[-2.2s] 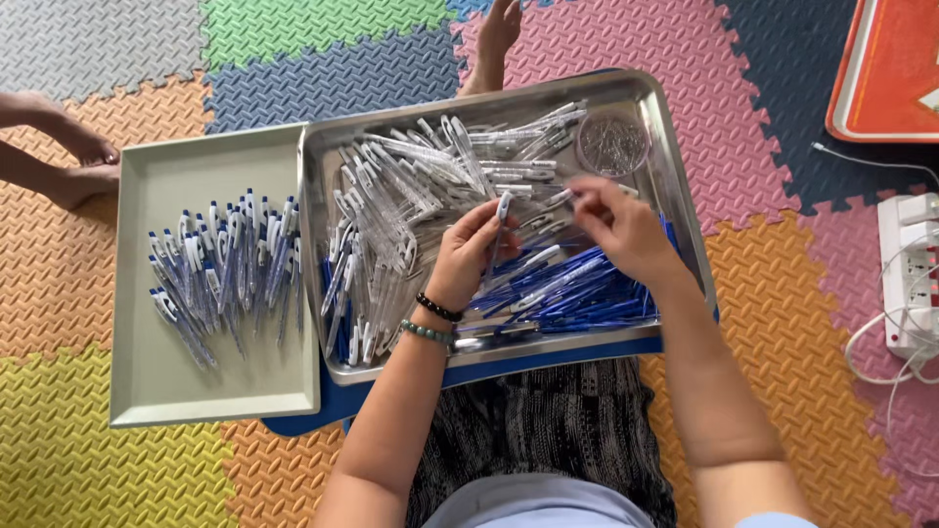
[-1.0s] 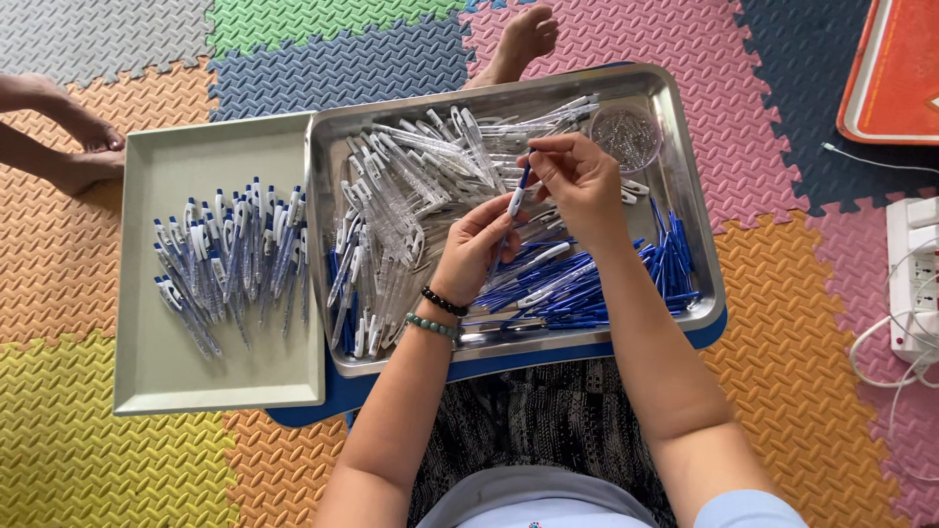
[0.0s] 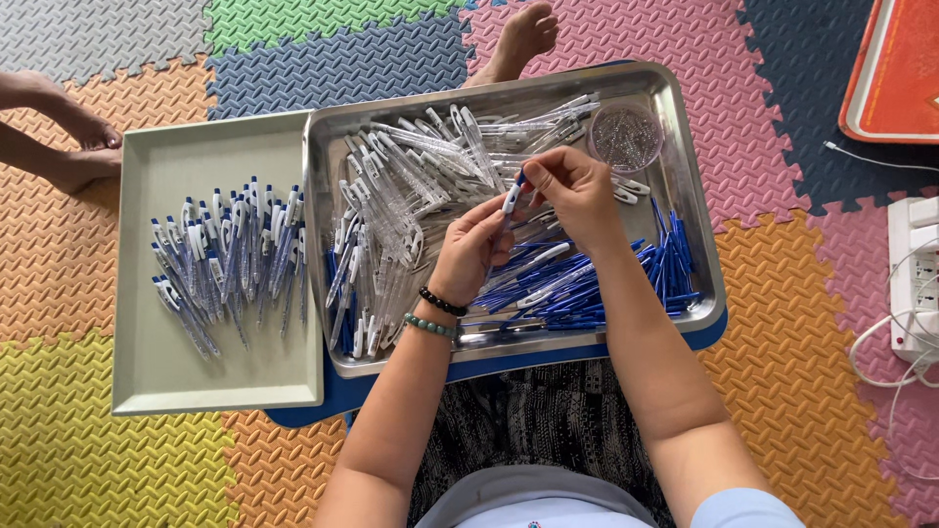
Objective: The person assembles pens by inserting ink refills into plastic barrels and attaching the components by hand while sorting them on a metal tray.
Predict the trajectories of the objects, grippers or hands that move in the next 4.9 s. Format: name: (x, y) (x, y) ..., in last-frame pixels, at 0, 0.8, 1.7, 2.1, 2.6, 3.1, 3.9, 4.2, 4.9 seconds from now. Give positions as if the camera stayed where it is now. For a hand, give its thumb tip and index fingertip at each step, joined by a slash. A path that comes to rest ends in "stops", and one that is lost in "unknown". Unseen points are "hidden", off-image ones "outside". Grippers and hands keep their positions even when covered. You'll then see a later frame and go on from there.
clear pen barrel with white clip: hidden hidden hidden hidden hidden hidden (499, 226) (479, 213) (481, 217)
small metal spring: hidden hidden hidden hidden hidden hidden (638, 143) (644, 139) (562, 187)
left hand: (501, 214)/(511, 192) (498, 213)/(510, 194) (380, 190)/(369, 162) (325, 210)/(279, 191) (515, 226)/(515, 222) (480, 230)/(481, 217) (518, 225)/(520, 209) (443, 205)/(451, 193) (509, 209)/(510, 189)
right hand: (526, 164)/(529, 167) (513, 173)/(513, 174) (563, 164)/(562, 160) (601, 175)/(597, 173) (566, 248)/(570, 240) (621, 167)/(628, 154) (641, 149)/(642, 144) (646, 143)/(646, 129) (571, 186)/(575, 163)

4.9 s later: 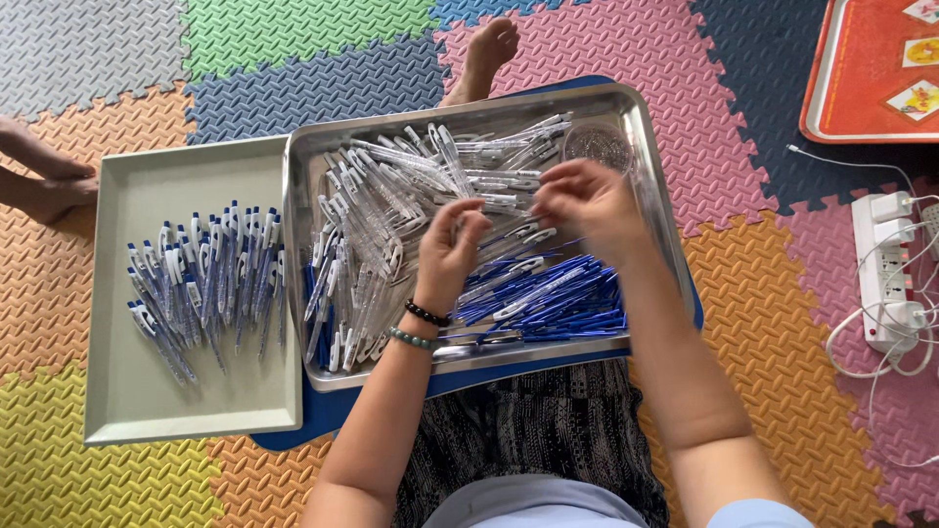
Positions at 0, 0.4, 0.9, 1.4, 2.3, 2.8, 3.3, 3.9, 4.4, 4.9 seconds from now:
clear pen barrel with white clip: (458, 232) (460, 237) (453, 234) (458, 234) (470, 234) (453, 237) (460, 240) (489, 262) (486, 263) (478, 250)
small metal spring: (534, 199) (495, 216) hidden hidden hidden hidden hidden hidden hidden hidden
blue ink refill: hidden hidden hidden hidden hidden (520, 266) (513, 247) (530, 174) (489, 254) hidden
left hand: (484, 223)/(484, 204) (497, 234)/(486, 214) (492, 228)/(477, 203) (499, 233)/(470, 191) (473, 243)/(481, 199) (438, 211)/(437, 188) (442, 212)/(447, 186) (494, 245)/(505, 227) (490, 240)/(501, 222) (478, 227)/(488, 208)
right hand: (543, 199)/(545, 177) (499, 220)/(499, 200) (533, 210)/(528, 202) (496, 220)/(498, 215) (477, 231)/(480, 225) (549, 261)/(551, 253) (547, 244)/(551, 238) (522, 206)/(566, 122) (503, 212)/(504, 207) (532, 275)/(540, 270)

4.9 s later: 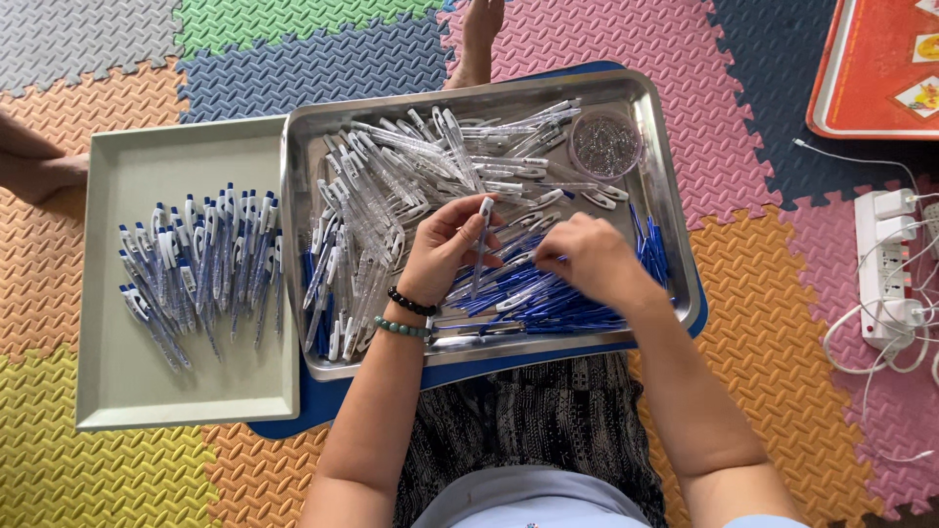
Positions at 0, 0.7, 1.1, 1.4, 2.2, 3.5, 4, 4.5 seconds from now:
blue pen push button: hidden hidden (530, 205) (516, 221) (521, 197) (514, 199) stops
left hand: (482, 215)/(493, 196) (480, 217)/(490, 195) (496, 229)/(507, 208) stops
right hand: (535, 265)/(543, 260) (521, 263)/(531, 259) (539, 217)/(548, 201) (514, 248)/(524, 229) (525, 195)/(527, 171) (520, 185)/(512, 175) stops

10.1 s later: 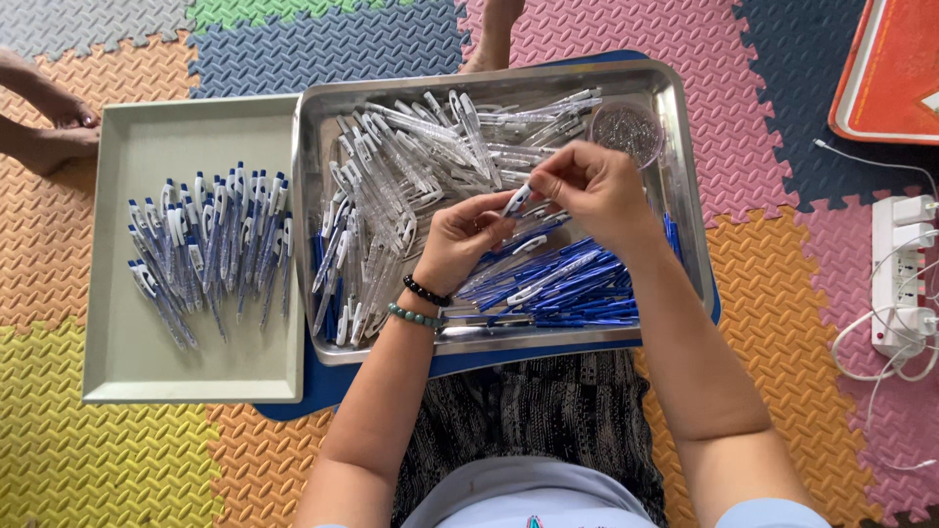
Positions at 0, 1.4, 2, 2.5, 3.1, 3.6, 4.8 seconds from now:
clear pen barrel with white clip: (502, 223) (509, 222) (510, 225) (515, 229) (512, 226) (514, 230) (184, 221)
left hand: (515, 225)/(511, 194) (520, 229)/(522, 200) (525, 233)/(527, 203) (523, 239)/(529, 204) (519, 236)/(523, 198) (520, 239)/(524, 200) (320, 197)/(298, 169)
right hand: (529, 174)/(536, 173) (534, 180)/(543, 202) (533, 185)/(554, 215) (539, 176)/(557, 211) (544, 172)/(544, 183) (539, 179)/(547, 186) (604, 186)/(606, 184)

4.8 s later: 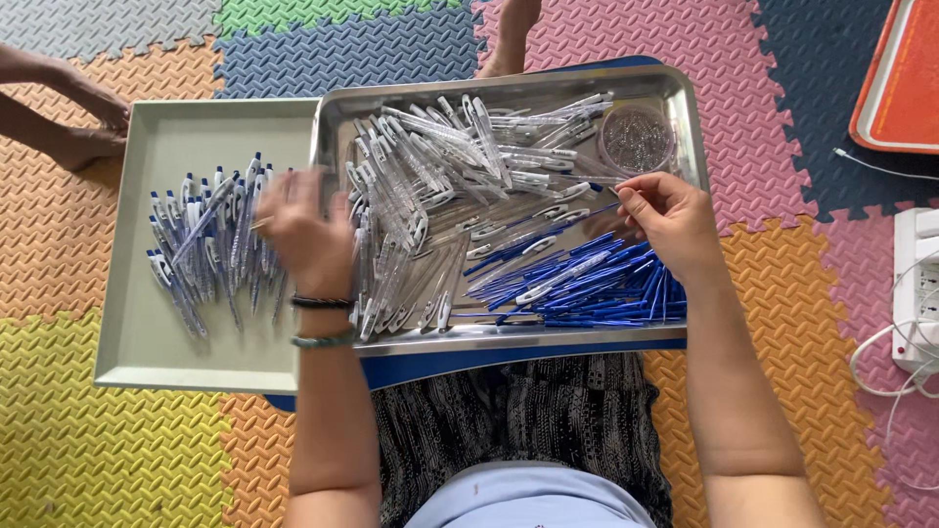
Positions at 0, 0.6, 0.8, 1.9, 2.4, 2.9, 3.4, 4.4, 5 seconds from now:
clear pen barrel with white clip: hidden hidden (468, 247) (503, 190) (513, 198) stops
small metal spring: hidden hidden hidden hidden hidden hidden (635, 139) (538, 200) (533, 202)
left hand: (339, 195)/(318, 167) (507, 274)/(500, 268) (507, 272)/(502, 268) (515, 206)/(505, 161) (519, 213)/(514, 172) (521, 214)/(516, 175) (523, 215)/(520, 179) (535, 209)/(535, 202) (530, 200)/(524, 200)
right hand: (618, 189)/(621, 187) (640, 180)/(647, 174) (643, 186)/(649, 180) (633, 118)/(641, 124) (643, 120)/(647, 113) (632, 155)/(639, 145) (633, 141)/(640, 137) (539, 202)/(540, 192) (538, 194)/(541, 213)

